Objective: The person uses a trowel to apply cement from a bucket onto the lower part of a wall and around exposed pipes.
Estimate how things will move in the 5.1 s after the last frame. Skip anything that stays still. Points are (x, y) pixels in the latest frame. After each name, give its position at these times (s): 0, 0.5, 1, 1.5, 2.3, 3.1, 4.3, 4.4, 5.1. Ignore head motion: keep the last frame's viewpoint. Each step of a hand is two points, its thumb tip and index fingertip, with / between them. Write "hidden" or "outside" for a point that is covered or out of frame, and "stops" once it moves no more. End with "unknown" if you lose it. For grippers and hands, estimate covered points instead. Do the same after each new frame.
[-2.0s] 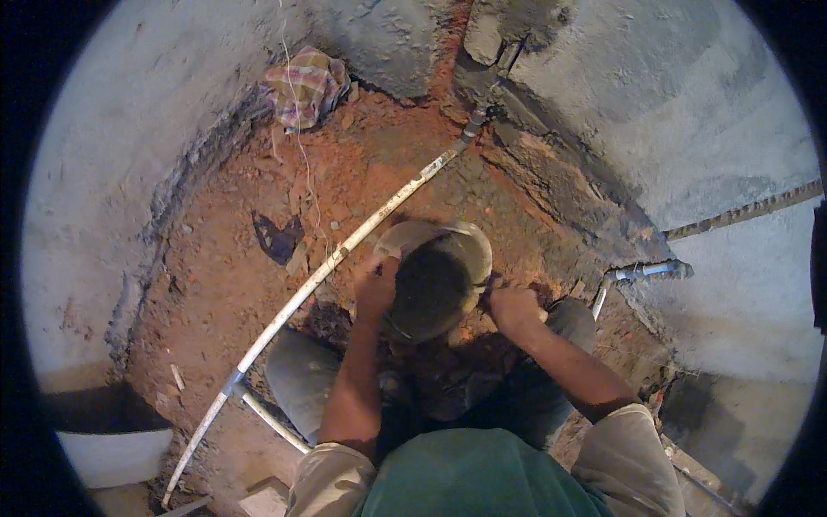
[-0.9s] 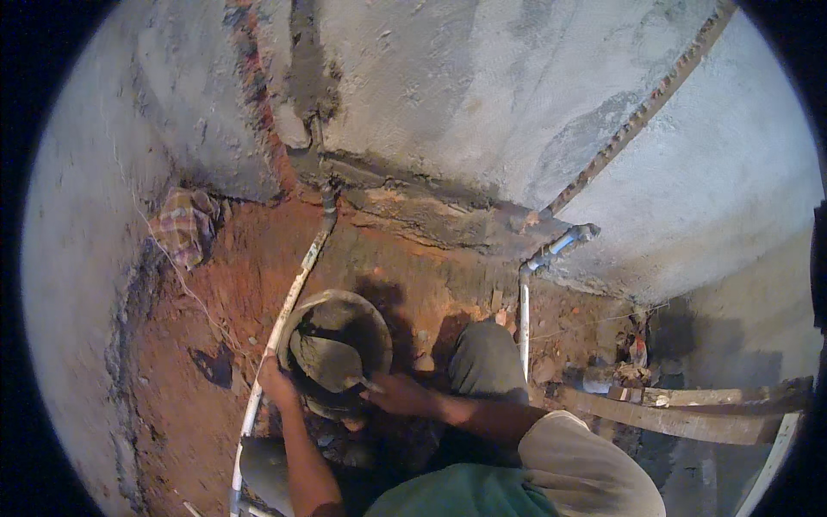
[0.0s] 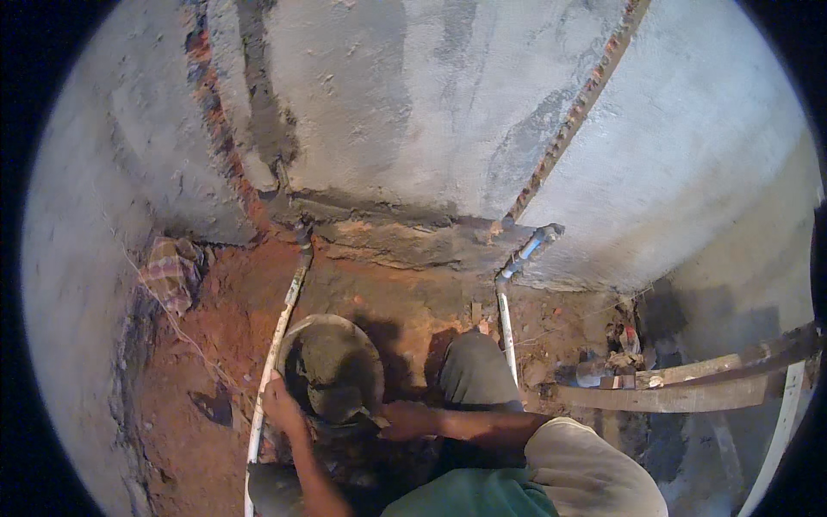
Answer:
round cement bucket: (329, 370) (329, 374) (332, 379) (334, 391) (338, 382) (327, 384) (334, 370) stops
wooden-handled trowel: (349, 405) (337, 395) (354, 395) (365, 422) (362, 423) (373, 394) (365, 405) (354, 404) (473, 289)
left hand: (274, 373)/(282, 387) (286, 380)/(293, 391) (287, 375)/(299, 390) (287, 384)/(298, 388) (278, 377)/(291, 387) (287, 371)/(296, 374) (280, 375)/(286, 373) (272, 384)/(282, 380) (253, 378)/(272, 365)
right hand: (384, 432)/(374, 410) (344, 420)/(340, 397) (375, 421)/(371, 412) (385, 442)/(383, 428) (376, 433)/(370, 419) (394, 407)/(398, 392) (384, 415)/(377, 394) (382, 421)/(380, 405) (490, 336)/(500, 326)

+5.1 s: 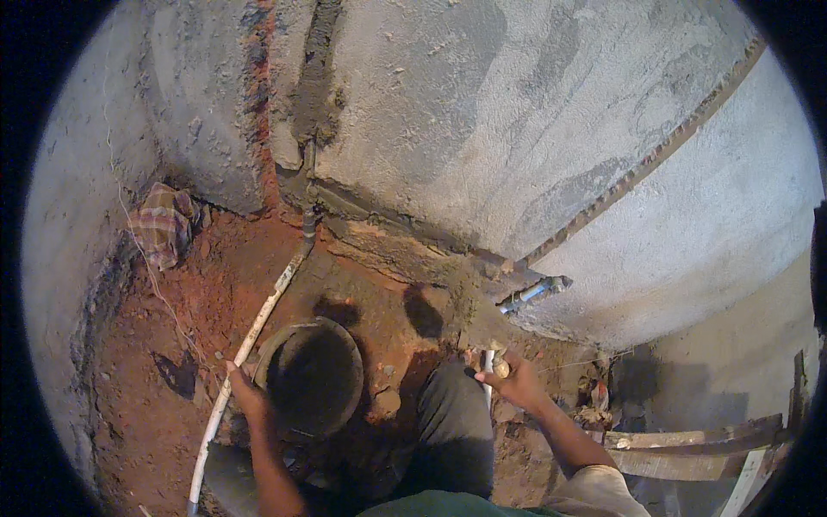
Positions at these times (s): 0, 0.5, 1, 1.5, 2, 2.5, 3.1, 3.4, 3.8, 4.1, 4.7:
wooden-handled trowel: (476, 323) (500, 291) (502, 283) (510, 280) (518, 278) (447, 327) (350, 382) (335, 401) (328, 417) (322, 414) (355, 370)
left hand: (228, 362)/(251, 352) (225, 361)/(245, 359) (238, 357)/(259, 357) (239, 357)/(260, 363) (239, 360)/(256, 366) (253, 361)/(262, 370) (272, 363)/(274, 371) (277, 367)/(279, 376) (270, 368)/(279, 376) (265, 367)/(273, 377) (226, 370)/(247, 370)
right hand: (482, 373)/(493, 364) (505, 337)/(519, 330) (523, 301)/(543, 295) (541, 299)/(553, 300) (553, 316)/(566, 312) (484, 370)/(497, 355) (400, 395)/(400, 383) (376, 400)/(380, 396) (354, 424)/(363, 414) (347, 427)/(357, 422) (375, 411)/(378, 411)

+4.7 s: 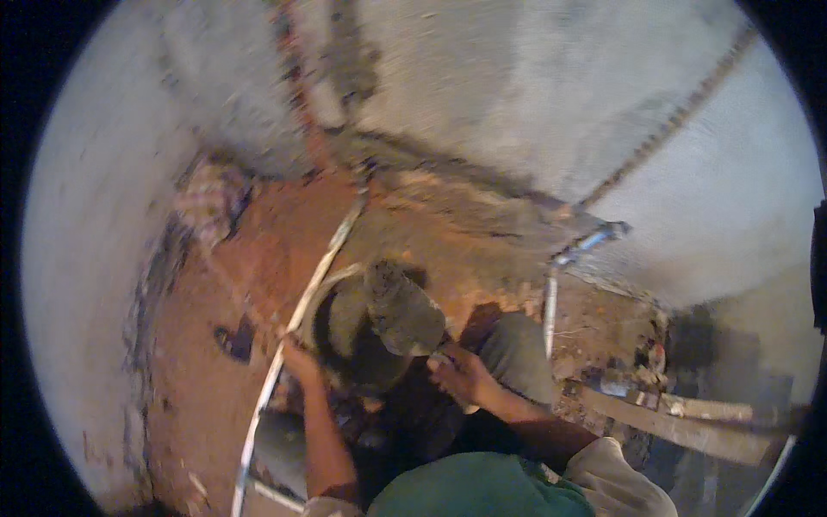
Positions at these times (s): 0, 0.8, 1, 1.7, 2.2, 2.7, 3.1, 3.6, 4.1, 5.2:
round cement bucket: (354, 332) (360, 328) (364, 326) (365, 327) (365, 327) (363, 330) (366, 325) (367, 327) (368, 327) (375, 324)
wooden-handled trowel: (411, 321) (520, 230) (523, 226) (529, 204) (532, 209) (498, 237) (422, 321) (533, 307) (513, 302) (525, 272)
left hand: (279, 330)/(301, 328) (278, 326)/(298, 320) (284, 321)/(296, 314) (284, 323)/(301, 321) (288, 322)/(304, 325) (284, 321)/(303, 321) (304, 317)/(309, 338) (304, 319)/(311, 345) (302, 322)/(312, 341) (312, 318)/(320, 343)
right hand: (431, 363)/(434, 363) (494, 267)/(498, 267) (495, 250)/(506, 249) (517, 202)/(513, 212) (516, 207)/(517, 217) (466, 294)/(477, 283) (442, 369)/(453, 355) (548, 332)/(557, 325) (533, 320)/(534, 314) (542, 300)/(548, 293)

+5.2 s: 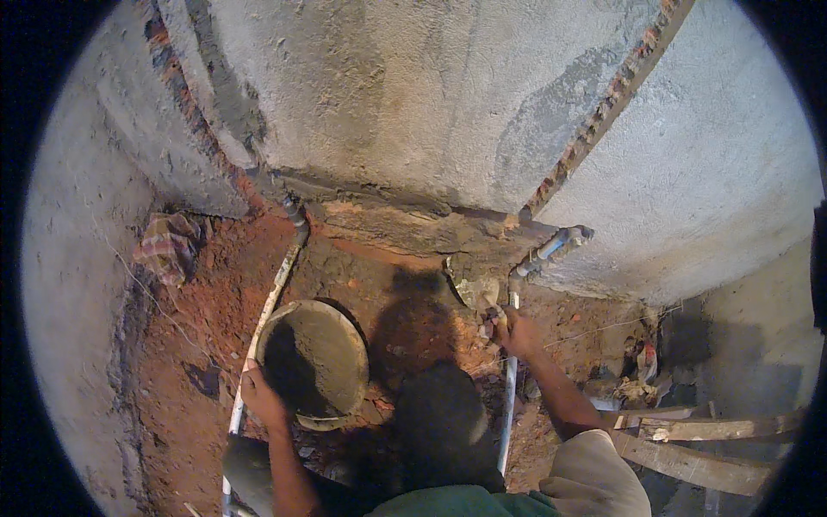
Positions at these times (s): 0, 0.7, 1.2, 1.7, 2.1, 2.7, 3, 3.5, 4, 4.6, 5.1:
round cement bucket: (313, 363) (307, 368) (306, 375) (312, 368) (309, 373) (322, 355) (321, 352) (313, 349) (309, 347) (306, 353) (312, 364)
wooden-handled trowel: (478, 291) (453, 291) (327, 364) (333, 373) (343, 373) hidden hidden hidden hidden hidden hidden
left hand: (250, 361)/(262, 384) (246, 366)/(258, 377) (245, 369)/(258, 387) (270, 365)/(280, 374) (276, 360)/(274, 356) (283, 353)/(283, 345) (279, 347)/(280, 339) (272, 346)/(274, 338) (273, 348)/(275, 339) (273, 347)/(276, 342) (276, 352)/(282, 352)
right hand: (499, 320)/(507, 311) (498, 338)/(510, 317) (366, 362)/(368, 350) (356, 387)/(360, 376) (369, 382)/(370, 363) (370, 364)/(370, 343) (367, 357)/(367, 337) (367, 353)/(366, 333) (373, 348)/(370, 330) (372, 344)/(369, 328) (375, 350)/(371, 336)

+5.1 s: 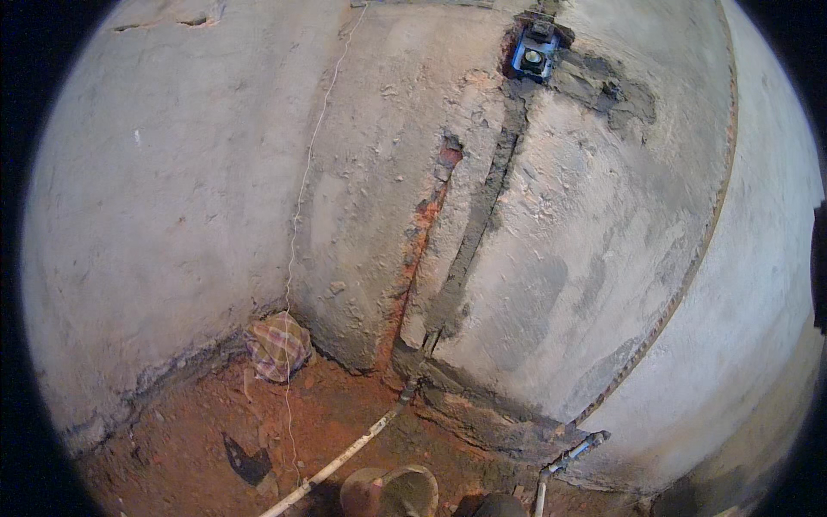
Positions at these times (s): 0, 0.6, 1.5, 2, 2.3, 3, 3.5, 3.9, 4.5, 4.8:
wooden-handled trowel: hidden outside outside outside outside (446, 495) (548, 470) (550, 443) (551, 438) (552, 436)
left hand: (371, 476)/(370, 478) (359, 479)/(353, 477) (364, 478)/(358, 483) (376, 479)/(369, 487) (369, 478)/(366, 486) (316, 469)/(330, 470) (312, 467)/(318, 467) (327, 467)/(337, 466) (331, 469)/(339, 473) (331, 470)/(338, 474)
right hand: (434, 503)/(438, 491) outside outside outside outside outside/(460, 516) (546, 501)/(553, 497) (553, 472)/(564, 471) (566, 441)/(580, 447) (570, 439)/(584, 447)

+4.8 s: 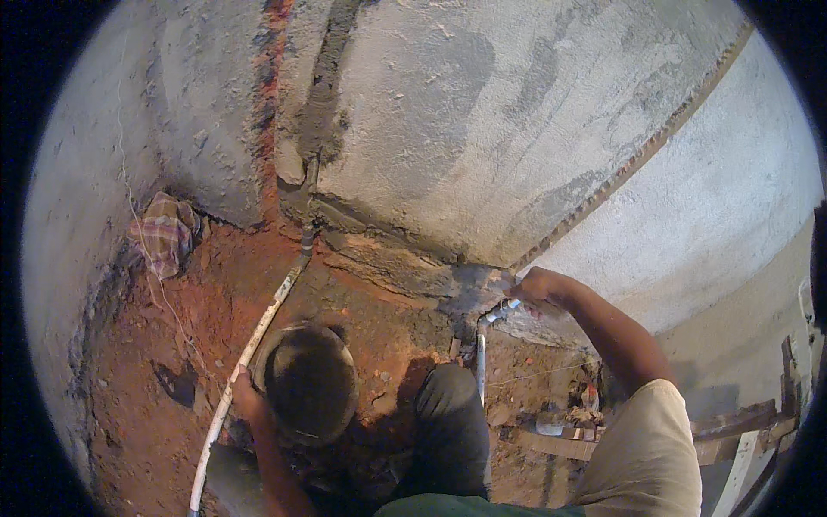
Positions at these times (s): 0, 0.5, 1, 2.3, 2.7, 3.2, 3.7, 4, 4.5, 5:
round cement bucket: (306, 383) (304, 382) (304, 379) (295, 357) (272, 355) (261, 364) (263, 366) (247, 379) stops
wooden-handled trowel: (482, 287) (483, 284) (492, 280) (483, 307) hidden hidden hidden hidden (305, 424) (305, 424)
left hand: (238, 368)/(250, 368) (241, 368)/(249, 368) (238, 366)/(254, 364) (246, 366)/(250, 367) (234, 368)/(235, 373) (222, 371)/(215, 367) (238, 372)/(235, 370) (267, 421)/(264, 418) (230, 497)/(236, 501) outside
right hand: (505, 293)/(525, 305) (510, 294)/(528, 307) (521, 294)/(537, 304) (484, 330)/(497, 341) (371, 336)/(383, 344) (347, 350)/(357, 356) (359, 351)/(366, 359) (435, 347)/(441, 360) (575, 461)/(576, 450) (593, 466)/(600, 458)

